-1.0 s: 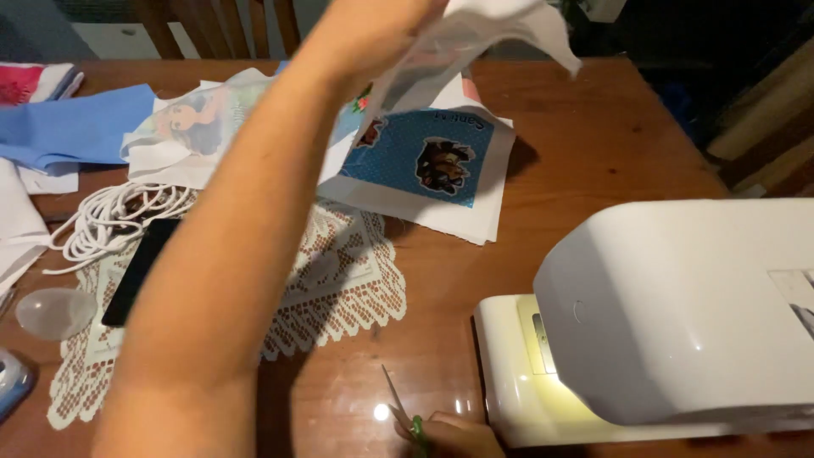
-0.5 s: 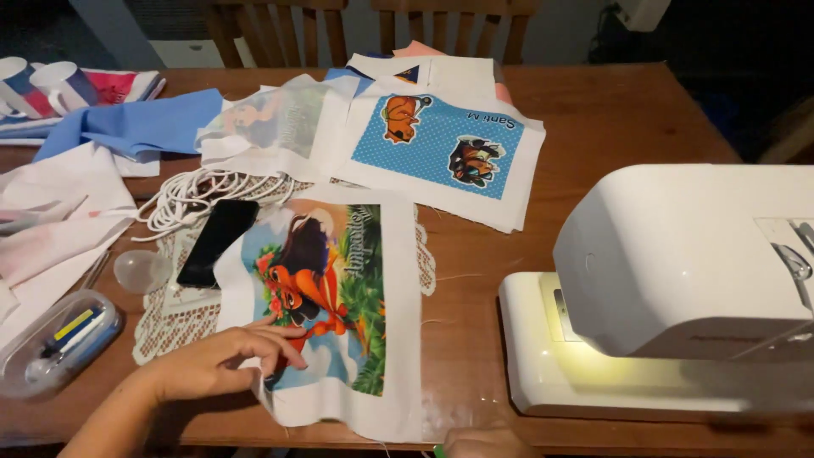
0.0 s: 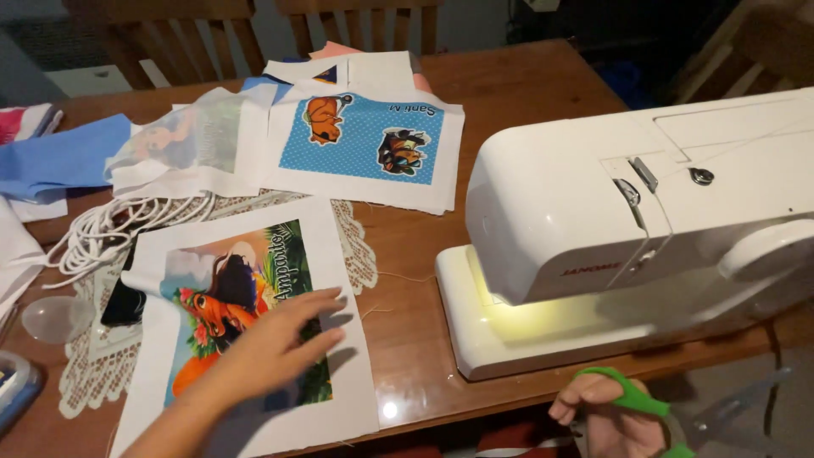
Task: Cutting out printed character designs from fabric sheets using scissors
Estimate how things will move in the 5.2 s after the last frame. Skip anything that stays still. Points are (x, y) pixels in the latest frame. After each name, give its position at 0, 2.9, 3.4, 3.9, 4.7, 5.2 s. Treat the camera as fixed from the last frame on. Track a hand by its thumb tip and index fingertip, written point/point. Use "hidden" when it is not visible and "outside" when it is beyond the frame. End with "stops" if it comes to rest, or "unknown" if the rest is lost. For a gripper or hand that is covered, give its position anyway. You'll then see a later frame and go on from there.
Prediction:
white fabric sheet with Moana print: (244, 324) (304, 307) (289, 307) (286, 307) (279, 312) (278, 314)
green-handled scissors: (680, 426) hidden hidden (466, 445) outside outside
left hand: (336, 331)/(338, 305) (308, 300)/(287, 259) (268, 387)/(241, 347) outside/(300, 449) outside outside

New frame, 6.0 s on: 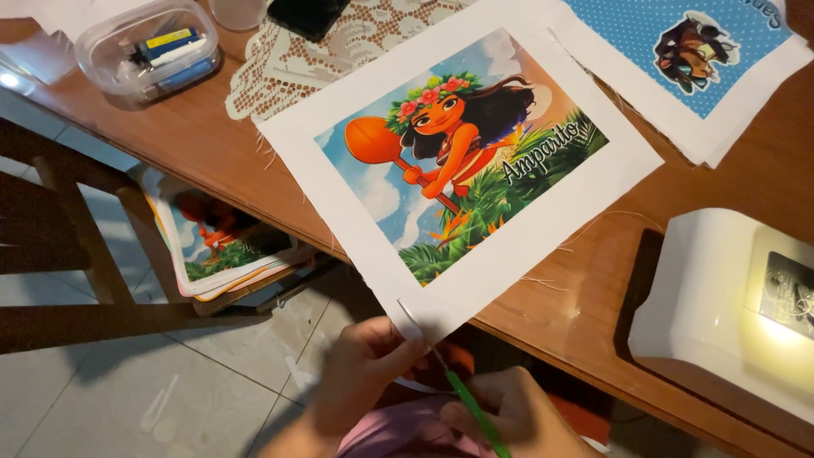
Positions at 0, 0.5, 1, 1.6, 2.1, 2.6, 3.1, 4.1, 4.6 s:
white fabric sheet with Moana print: (460, 158) (459, 161) (458, 172) (454, 182) (454, 188) (453, 195) (455, 200) (452, 205) (450, 209)
green-handled scissors: (449, 373) (445, 373) (441, 373) (433, 367) (423, 363) (412, 357) (405, 352) (381, 339) (364, 328)
left hand: (427, 343)/(426, 351) (425, 350)/(428, 347) (430, 366)/(432, 367) (440, 371)/(447, 372) (437, 380)/(443, 384) (449, 402)/(448, 405) (447, 388)/(447, 389) (444, 396)/(445, 390) (445, 397)/(449, 376)
right hand: (441, 403)/(475, 433) (446, 412)/(485, 434) (435, 407)/(483, 432) (433, 407)/(460, 435) (417, 405)/(428, 416) (413, 403)/(431, 407) (399, 395)/(423, 403) (396, 368)/(435, 380) (351, 371)/(427, 372)

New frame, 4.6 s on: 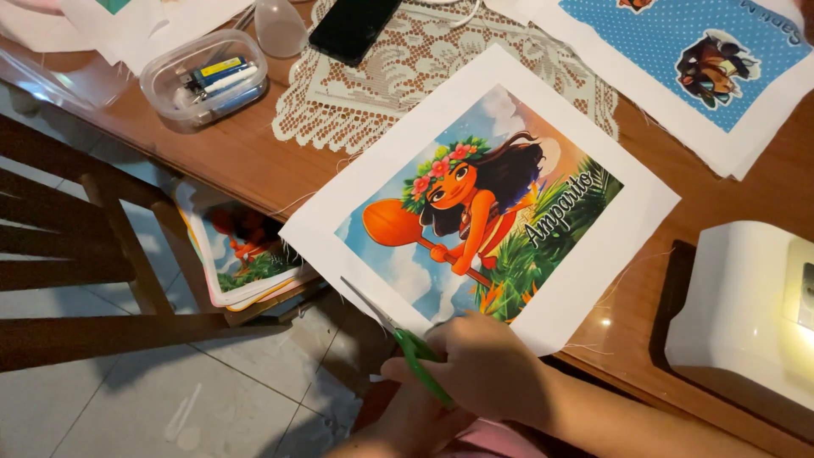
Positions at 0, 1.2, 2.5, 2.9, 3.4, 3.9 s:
white fabric sheet with Moana print: (478, 219) (474, 223) (468, 229) stops
green-handled scissors: (398, 333) (364, 312) (326, 290) (321, 285) (310, 278) (300, 270)
thin white fabric strip: hidden (407, 381) (446, 376) (440, 370) (421, 356) (402, 347)
left hand: (475, 402)/(477, 382) (488, 407)/(487, 388) (483, 406)/(482, 403) (481, 405)/(483, 403) (478, 411)/(479, 410) (490, 421)/(482, 423)
right hand: (387, 374)/(460, 376) (346, 353)/(427, 358) (304, 317)/(392, 327) (311, 313)/(385, 322) (297, 305)/(374, 308) (289, 305)/(362, 306)

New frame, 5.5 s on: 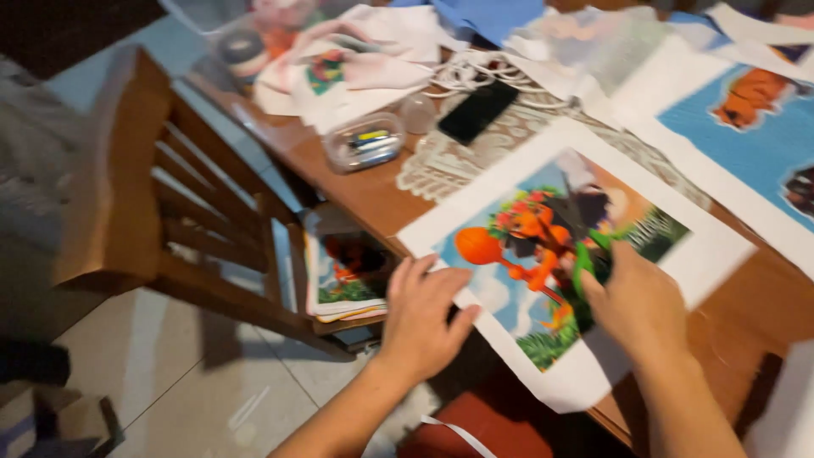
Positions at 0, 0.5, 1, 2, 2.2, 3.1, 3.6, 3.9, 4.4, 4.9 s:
white fabric sheet with Moana print: (560, 257) (556, 275) (536, 254) (593, 247) (610, 248) (586, 248) stops
green-handled scissors: (584, 244) (587, 329) (629, 381) (671, 422) (634, 455) (532, 434) (522, 437) (523, 435) (521, 441) (523, 443)
left hand: (478, 308)/(471, 277) (478, 222)/(489, 197) (623, 256)/(615, 202) (596, 243)/(614, 206) (536, 189)/(535, 165) (495, 375)/(507, 364) (501, 388)/(512, 389) (504, 389)/(515, 386) (505, 388)/(510, 394) (506, 390)/(509, 396)
right hand: (573, 263)/(609, 264) (569, 342)/(616, 336) (599, 429)/(586, 373) outside/(624, 443) outside outside outside outside outside outside

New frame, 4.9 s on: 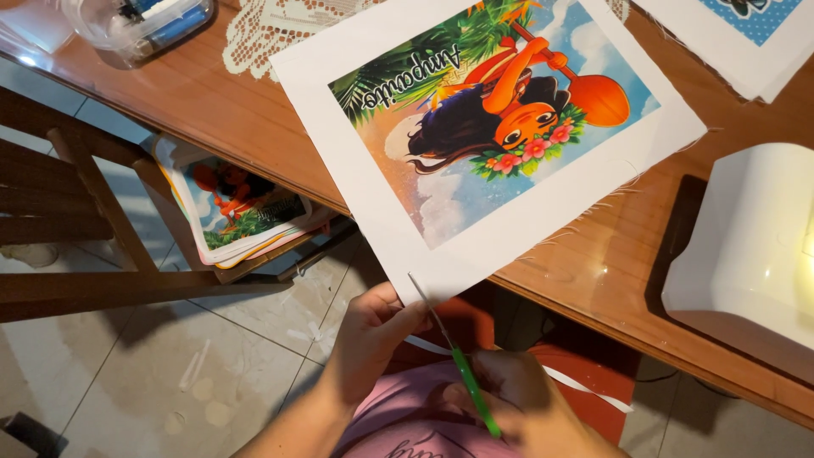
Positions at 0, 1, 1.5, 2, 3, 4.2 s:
white fabric sheet with Moana print: (491, 114) (490, 118) (492, 124) (490, 132) (485, 146) (486, 157)
green-handled scissors: (455, 350) (452, 340) (446, 332) (438, 322) (421, 317) (398, 298)
left hand: (427, 304)/(433, 308) (435, 312)/(434, 329) (438, 330)/(448, 324) (445, 333)/(446, 339) (440, 351)/(459, 340) (448, 366)/(445, 370)
right hand: (448, 394)/(475, 404) (444, 374)/(484, 393) (438, 365)/(473, 389) (429, 361)/(453, 377) (412, 353)/(458, 372) (392, 333)/(452, 351)

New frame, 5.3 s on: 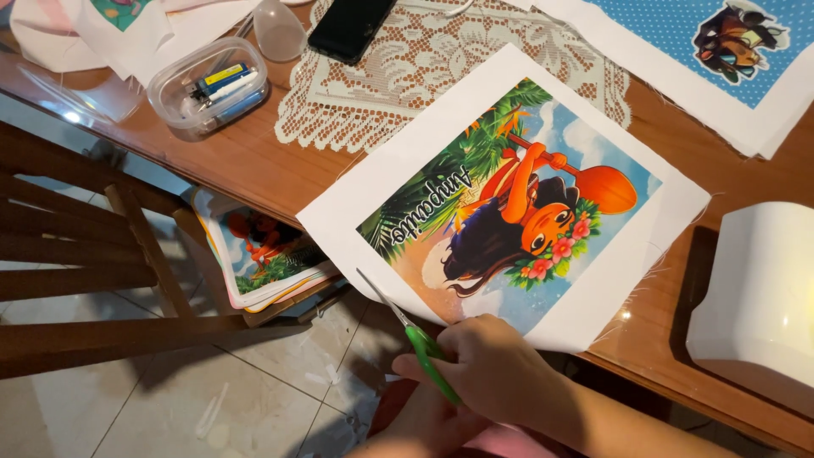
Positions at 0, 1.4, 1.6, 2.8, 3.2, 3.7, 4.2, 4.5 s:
white fabric sheet with Moana print: (506, 214) (499, 222) (498, 222) (494, 223) (495, 223) (499, 228) (498, 232) (505, 207)
green-handled scissors: (412, 329) (384, 312) (377, 309) (349, 285) (341, 277) (332, 271) (330, 270) (501, 138)
thin white fabric strip: hidden hidden hidden (451, 372) (444, 366) (433, 359) (434, 354) hidden
left hand: (486, 414)/(480, 411) (493, 411)/(482, 418) (495, 411)/(477, 426) (497, 411)/(497, 414) (489, 416)/(482, 427) (493, 424)/(478, 432) (473, 410)/(472, 401) (324, 312)/(326, 298)
right hand: (400, 369)/(471, 375) (372, 346)/(444, 357) (363, 341)/(429, 368) (333, 309)/(400, 343) (325, 298)/(388, 335) (316, 294)/(382, 328) (318, 309)/(407, 311) (478, 171)/(547, 171)

